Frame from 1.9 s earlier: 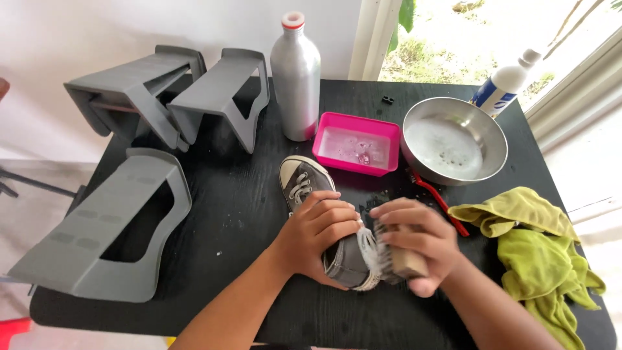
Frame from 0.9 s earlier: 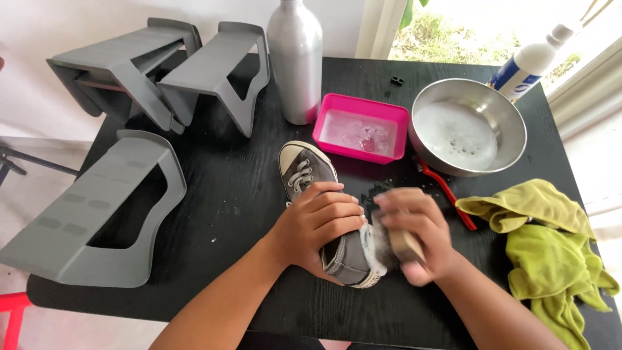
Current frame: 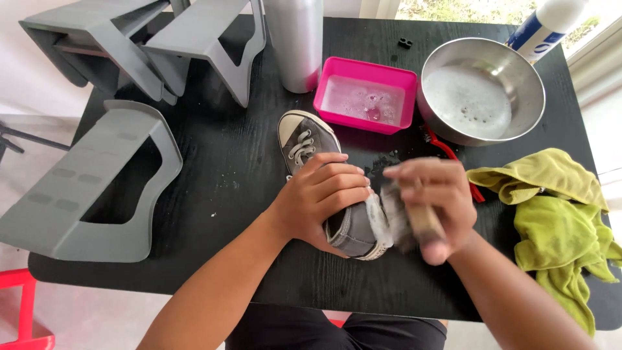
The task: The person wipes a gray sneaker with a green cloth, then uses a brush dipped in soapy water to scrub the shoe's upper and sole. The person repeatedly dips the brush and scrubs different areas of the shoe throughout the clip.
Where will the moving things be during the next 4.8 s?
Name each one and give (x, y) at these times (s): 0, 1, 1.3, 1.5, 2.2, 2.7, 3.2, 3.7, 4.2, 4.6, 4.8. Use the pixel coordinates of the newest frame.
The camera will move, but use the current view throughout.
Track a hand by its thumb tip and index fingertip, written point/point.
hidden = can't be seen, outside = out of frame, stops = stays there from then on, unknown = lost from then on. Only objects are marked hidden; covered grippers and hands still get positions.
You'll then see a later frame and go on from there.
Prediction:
wooden scrub brush: (412, 214) (412, 219) (411, 213) (406, 185) (411, 195) (398, 188) (409, 206) (409, 192) (402, 199) (406, 188) (404, 193)
right hand: (435, 266)/(402, 197) (428, 272)/(399, 208) (423, 260)/(400, 203) (408, 207)/(399, 170) (430, 230)/(404, 185) (399, 199)/(388, 173) (422, 242)/(403, 206) (406, 219)/(402, 187) (397, 224)/(392, 197) (404, 219)/(402, 187) (398, 218)/(397, 187)

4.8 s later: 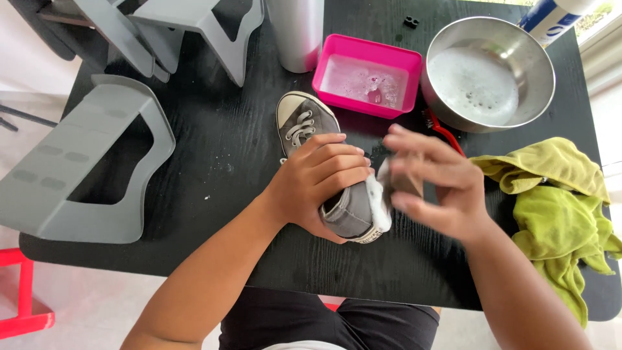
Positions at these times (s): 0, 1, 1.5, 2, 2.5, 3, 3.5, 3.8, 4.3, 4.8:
gray canvas sneaker: (330, 167) (323, 162) (317, 154) (315, 156) stops
wooden scrub brush: (401, 178) (414, 184) (398, 197) (413, 182) (400, 180) (412, 186) (392, 180) (390, 191) (421, 168) (396, 181)
left hand: (355, 251)/(373, 174) (362, 221)/(365, 154) (357, 204)/(359, 144) (357, 205)/(358, 145) (359, 197)/(355, 140) (358, 201)/(355, 141) (356, 200)/(352, 138) (357, 200)/(349, 136) (354, 202)/(351, 140) (355, 205)/(355, 143)
right hand: (395, 204)/(394, 172) (401, 228)/(413, 200) (417, 184)/(434, 190) (391, 235)/(400, 201) (372, 221)/(379, 217) (383, 226)/(387, 215) (367, 230)/(383, 222) (361, 224)/(369, 220) (391, 206)/(410, 182) (376, 226)/(386, 212)

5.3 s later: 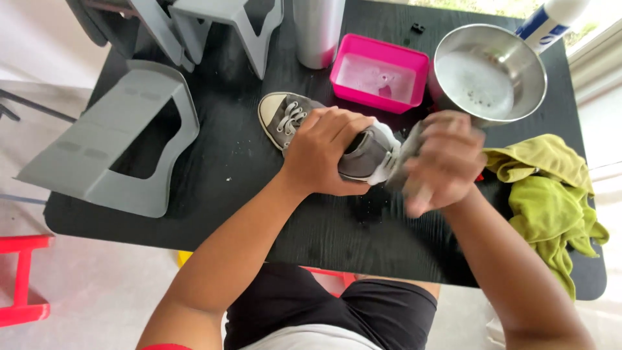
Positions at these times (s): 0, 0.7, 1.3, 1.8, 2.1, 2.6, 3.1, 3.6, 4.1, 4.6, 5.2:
wooden scrub brush: (411, 156) (401, 163) (423, 144) (399, 177) (399, 168) (411, 149) (401, 167) (410, 145) (398, 168) (413, 138) (394, 173)
right hand: (400, 200)/(408, 167) (392, 207)/(400, 165) (404, 186)/(419, 149) (383, 211)/(391, 181) (388, 211)/(393, 180) (395, 193)/(399, 161) (390, 198)/(398, 184) (390, 183)/(397, 168) (373, 198)/(380, 178) (381, 190)/(389, 175) (375, 210)/(379, 194)

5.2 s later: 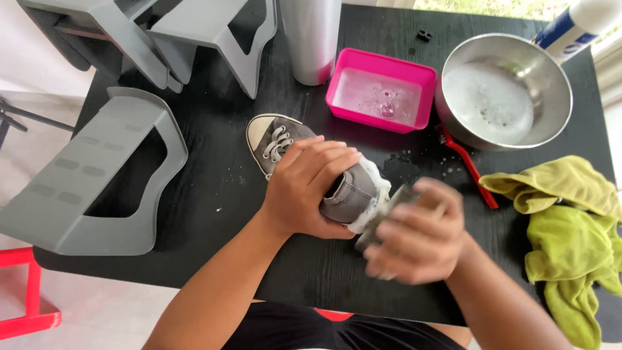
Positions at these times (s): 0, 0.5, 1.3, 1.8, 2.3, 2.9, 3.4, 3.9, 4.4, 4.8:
wooden scrub brush: (394, 218) (428, 172) (405, 211) (407, 191) (397, 213) (428, 188) (394, 209) (432, 185) (393, 214) (395, 209)
right hand: (373, 259)/(376, 243) (405, 214)/(413, 183) (395, 259)/(412, 226) (390, 238)/(407, 204) (385, 261)/(402, 231) (399, 230)/(419, 200) (377, 255)/(380, 232) (391, 230)/(412, 210) (377, 262)/(381, 242) (370, 257)/(386, 230)

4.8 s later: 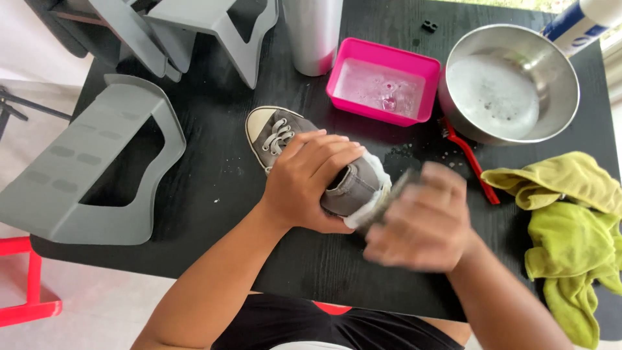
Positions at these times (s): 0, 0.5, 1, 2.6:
wooden scrub brush: (394, 202) (433, 175) (396, 219) (425, 172)
right hand: (367, 251)/(385, 224) (407, 209)/(424, 188) (365, 268)/(371, 251) (396, 206)/(406, 188)

